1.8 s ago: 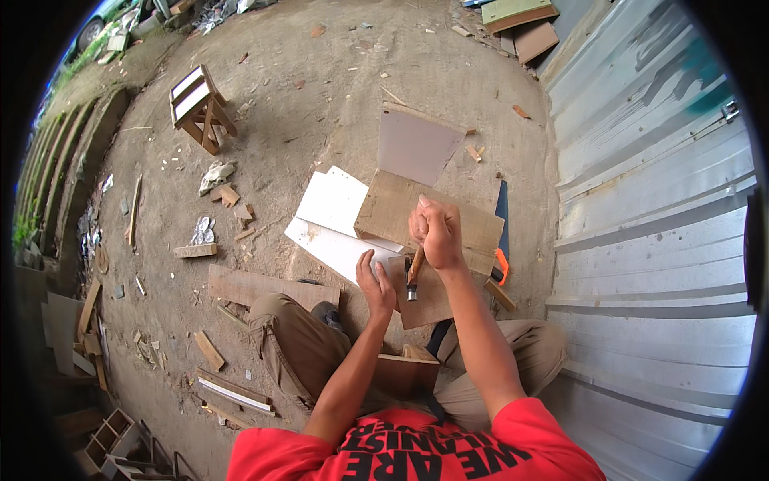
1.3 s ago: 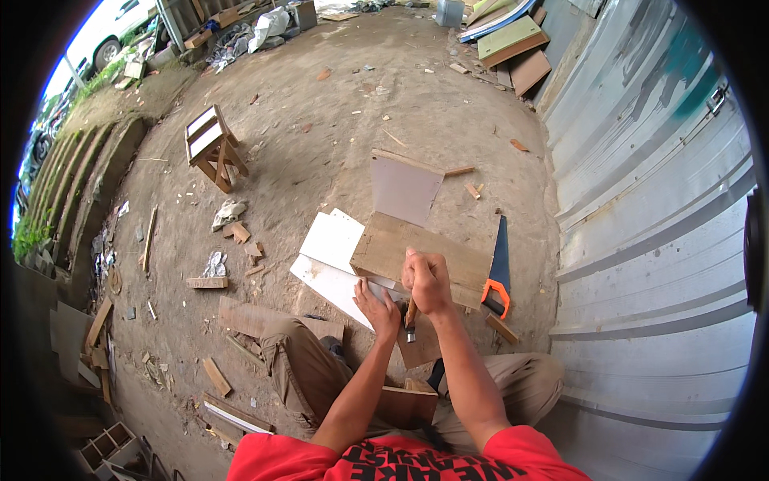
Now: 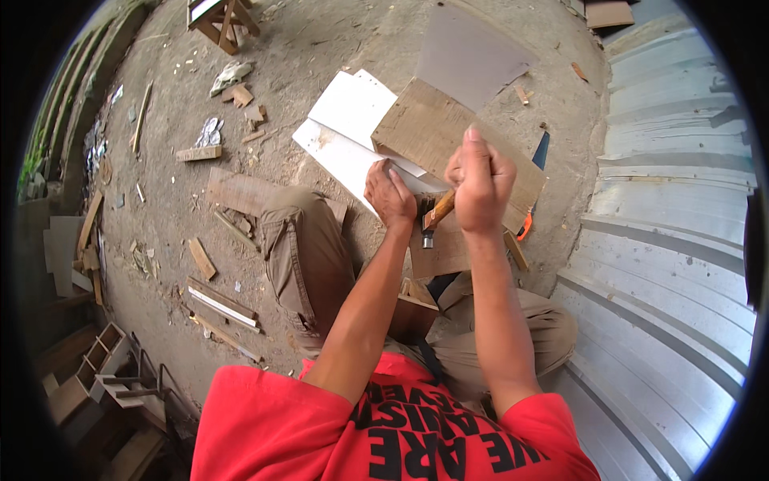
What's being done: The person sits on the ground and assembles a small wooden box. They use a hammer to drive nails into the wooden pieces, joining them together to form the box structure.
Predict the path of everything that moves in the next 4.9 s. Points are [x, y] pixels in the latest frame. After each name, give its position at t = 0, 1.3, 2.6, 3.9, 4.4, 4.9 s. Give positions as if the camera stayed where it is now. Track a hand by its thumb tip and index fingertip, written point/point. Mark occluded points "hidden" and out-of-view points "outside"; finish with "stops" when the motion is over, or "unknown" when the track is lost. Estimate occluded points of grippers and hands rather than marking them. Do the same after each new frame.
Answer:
claw hammer with wooden handle: [442, 208] [433, 224] [478, 334] [444, 287] [471, 305] [462, 275]
small square plywood panel: [440, 247] [440, 247] [415, 261] [389, 209] [393, 239] [389, 235]
left hand: [394, 171]/[385, 159] [402, 184]/[383, 157] [385, 239]/[383, 226] [372, 216]/[372, 203] [365, 223]/[376, 215] [376, 220]/[382, 211]
right hand: [471, 131]/[464, 177] [482, 194]/[479, 231] [585, 284]/[561, 320] [448, 306]/[436, 294] [448, 334]/[446, 325] [444, 320]/[446, 306]

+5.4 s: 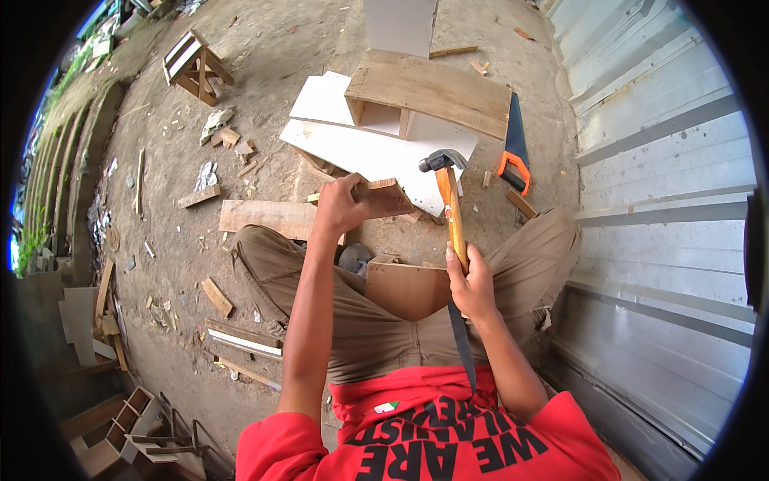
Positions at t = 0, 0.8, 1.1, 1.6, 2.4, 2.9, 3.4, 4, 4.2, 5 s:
claw hammer with wooden handle: [453, 214] [440, 167] [451, 194] [483, 211] [454, 224] [476, 221] [472, 221] [458, 216] [456, 223] [452, 166]
small square plywood panel: [370, 200] [385, 166] [394, 158] [387, 161] [389, 161] [389, 160] [389, 158] [393, 174] [398, 196] [417, 183]
left hand: [360, 197]/[363, 184] [374, 173]/[388, 162] [408, 149]/[399, 147] [398, 138]/[392, 152] [395, 140]/[390, 155] [392, 140]/[389, 155] [394, 138]/[390, 154] [356, 124]/[363, 148] [361, 153]/[370, 175] [373, 131]/[404, 141]
right hand: [449, 252]/[451, 249] [418, 217]/[443, 197] [441, 230]/[449, 228] [457, 249]/[462, 248] [443, 261]/[449, 258] [454, 259]/[458, 257] [453, 258]/[454, 257] [449, 258]/[456, 238] [451, 265]/[459, 240] [432, 216]/[453, 197]

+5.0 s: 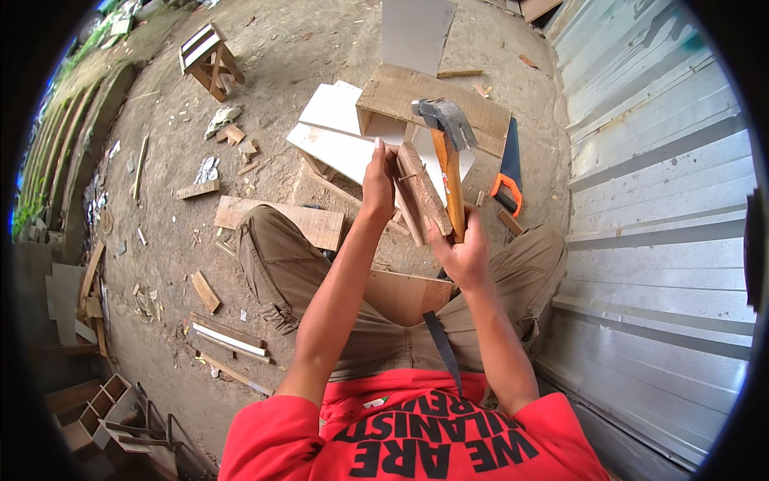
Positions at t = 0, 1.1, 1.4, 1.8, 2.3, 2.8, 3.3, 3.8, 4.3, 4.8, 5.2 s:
claw hammer with wooden handle: [451, 178] [467, 222] [473, 222] [473, 225] [491, 218] [467, 229] [480, 224] [475, 223] [468, 229] [498, 212] [462, 230]
left hand: [378, 140]/[406, 153] [384, 127]/[401, 154] [388, 128]/[405, 155] [380, 125]/[396, 152] [386, 126]/[400, 151] stops
right hand: [428, 224]/[448, 208] [474, 267]/[482, 249] [480, 265]/[487, 253] [477, 266]/[487, 263] [482, 267]/[490, 260] [470, 274]/[480, 263] [471, 273]/[482, 266] [473, 270]/[483, 268] [467, 270]/[477, 271] [485, 259]/[494, 264] [463, 273]/[474, 271]

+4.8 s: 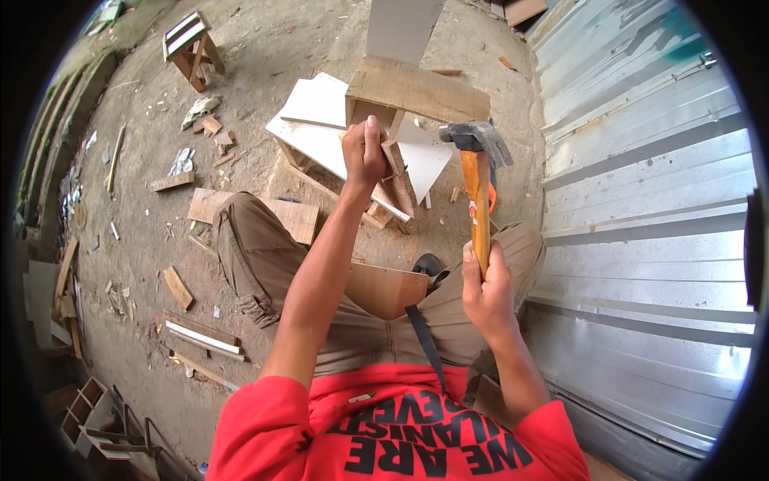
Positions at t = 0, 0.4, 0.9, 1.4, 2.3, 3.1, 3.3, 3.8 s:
claw hammer with wooden handle: [478, 204] [442, 222] [467, 207] [457, 215] [454, 214] [441, 215] [443, 196] [462, 148]
small square plywood panel: [394, 179] [394, 180] [390, 178] [389, 185] [360, 200] [370, 205] [383, 185] [389, 154]
left hand: [371, 119]/[378, 141] [370, 121]/[378, 142] [366, 121]/[375, 144] [368, 123]/[376, 144] [330, 147]/[341, 170] [342, 152]/[354, 175] [343, 136]/[357, 157] [373, 156]/[366, 142]
right hand: [465, 250]/[473, 256] [443, 264]/[453, 263] [453, 255]/[463, 256] [455, 260]/[467, 266] [437, 228]/[445, 243] [421, 235]/[430, 243] [414, 224]/[427, 218] [436, 140]/[436, 160]

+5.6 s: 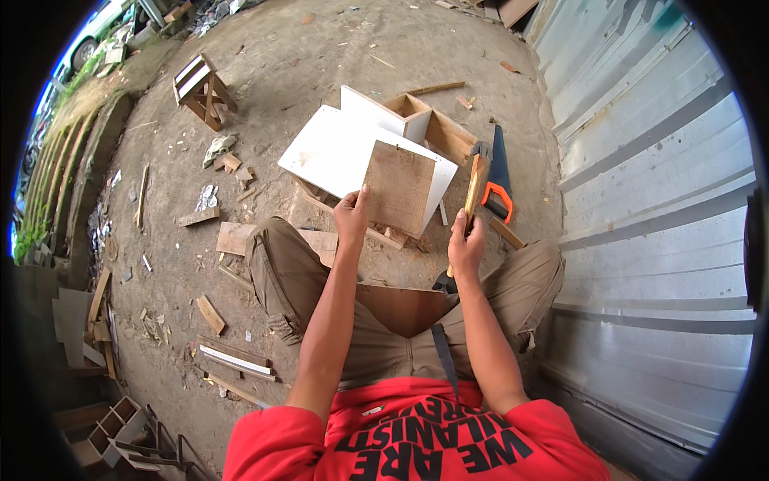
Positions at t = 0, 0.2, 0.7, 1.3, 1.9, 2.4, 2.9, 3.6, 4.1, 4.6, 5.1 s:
claw hammer with wooden handle: [472, 198] [480, 206] [467, 225] [433, 237] [433, 237] [433, 237] [433, 237] hidden hidden hidden hidden
small square plywood panel: [398, 188] [390, 183] [383, 182] [382, 182] [445, 194] [489, 157] [468, 127] [405, 125] [401, 132] [392, 181] [351, 272]
partly built wooden box with white panels: [411, 123] [411, 123] [411, 123] [411, 123] [423, 103] [423, 56] [332, 36] [288, 114] [283, 144] [258, 147] [272, 165]
left hand: [368, 189]/[367, 192] [354, 187]/[354, 188] [342, 190]/[327, 190] [358, 203]/[334, 189] [400, 136]/[402, 114] [391, 92]/[385, 80] [335, 119]/[316, 115] [413, 160]/[403, 155] [404, 188]/[409, 165] [374, 212]/[370, 186] [307, 284]/[325, 245]
right hand: [459, 213]/[460, 220] [471, 216]/[474, 223] [457, 232]/[463, 237] [382, 191]/[418, 151] [464, 195]/[478, 199] [497, 178]/[513, 180] [493, 185]/[508, 155] [454, 148]/[438, 122] [461, 159]/[432, 127] [436, 135]/[421, 104] [378, 265]/[376, 214]

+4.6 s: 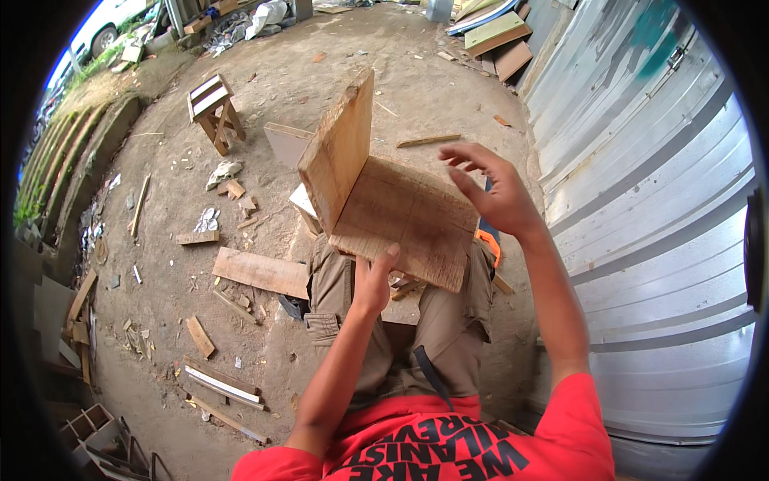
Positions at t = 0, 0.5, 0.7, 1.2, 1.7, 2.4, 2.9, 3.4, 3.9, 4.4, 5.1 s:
small square plywood panel: [405, 222] [369, 299] [371, 310] [393, 257] [445, 190] [480, 204] [498, 208] [508, 218] [460, 255] [377, 280] [373, 304]
partly built wooden box with white panels: [342, 174] [335, 243] [333, 255] [334, 201] [397, 163] [430, 164] [459, 168] [470, 175] [440, 185] [319, 230] [316, 259]
left hand: [390, 249]/[383, 226] [326, 308]/[339, 276] [328, 330]/[349, 287] [360, 266]/[374, 240] [445, 178]/[430, 165] [450, 169]/[468, 169] [463, 185]/[488, 168] [483, 195]/[495, 179] [445, 232]/[445, 217] [333, 302]/[351, 264] [319, 340]/[357, 295]
right hand: [452, 185]/[440, 158] [397, 292]/[399, 248] [408, 302]/[398, 261] [409, 235]/[414, 194] [453, 164]/[447, 146] [471, 192]/[469, 146] [491, 188]/[494, 154] [500, 183]/[505, 159] [438, 231]/[473, 177] [389, 270]/[390, 221] [383, 299]/[400, 241]

